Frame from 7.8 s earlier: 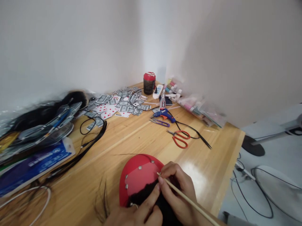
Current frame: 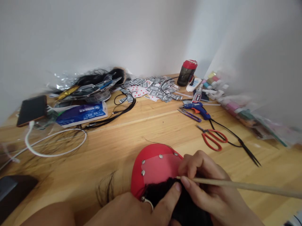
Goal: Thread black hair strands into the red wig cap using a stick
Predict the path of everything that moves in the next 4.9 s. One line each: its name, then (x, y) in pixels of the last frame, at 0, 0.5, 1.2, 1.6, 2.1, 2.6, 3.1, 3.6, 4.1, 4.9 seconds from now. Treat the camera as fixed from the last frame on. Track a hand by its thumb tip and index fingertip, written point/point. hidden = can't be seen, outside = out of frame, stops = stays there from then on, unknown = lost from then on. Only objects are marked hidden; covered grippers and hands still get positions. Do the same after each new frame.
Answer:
long wooden hook stick: (241, 185) (250, 170) (259, 160) (246, 154) (237, 153) (228, 150) (230, 155) (237, 156) (240, 159) (244, 170)
small bundle of black hair strands: hidden hidden hidden hidden hidden hidden (161, 184) (159, 183) (154, 168) (151, 184)
right hand: (180, 175)/(190, 183) (182, 169)/(191, 176) (184, 169)/(190, 177) (184, 169)/(192, 177) (185, 166)/(190, 173) (184, 163)/(190, 168) (184, 171)/(191, 172) (183, 168)/(190, 172) (183, 166)/(189, 174) unknown

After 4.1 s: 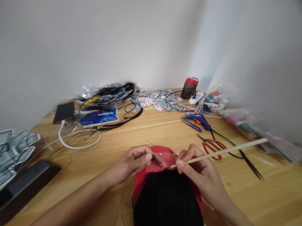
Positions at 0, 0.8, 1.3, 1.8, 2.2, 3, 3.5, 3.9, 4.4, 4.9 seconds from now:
long wooden hook stick: (219, 153) (220, 159) (220, 164) (228, 160) (225, 158) (217, 151) (221, 152) (220, 151) (219, 151) (222, 151)
small bundle of black hair strands: (155, 158) (152, 166) (155, 161) (155, 157) (156, 157) (157, 159) (158, 162) (158, 163) (158, 163) (146, 153)
left hand: (155, 154)/(152, 166) (147, 162)/(151, 166) (153, 156)/(149, 166) (154, 152)/(150, 162) (154, 152)/(151, 162) (158, 154)/(157, 165) (159, 157)/(163, 167) (159, 158)/(165, 168) (159, 159)/(165, 170) (145, 150)/(147, 156)

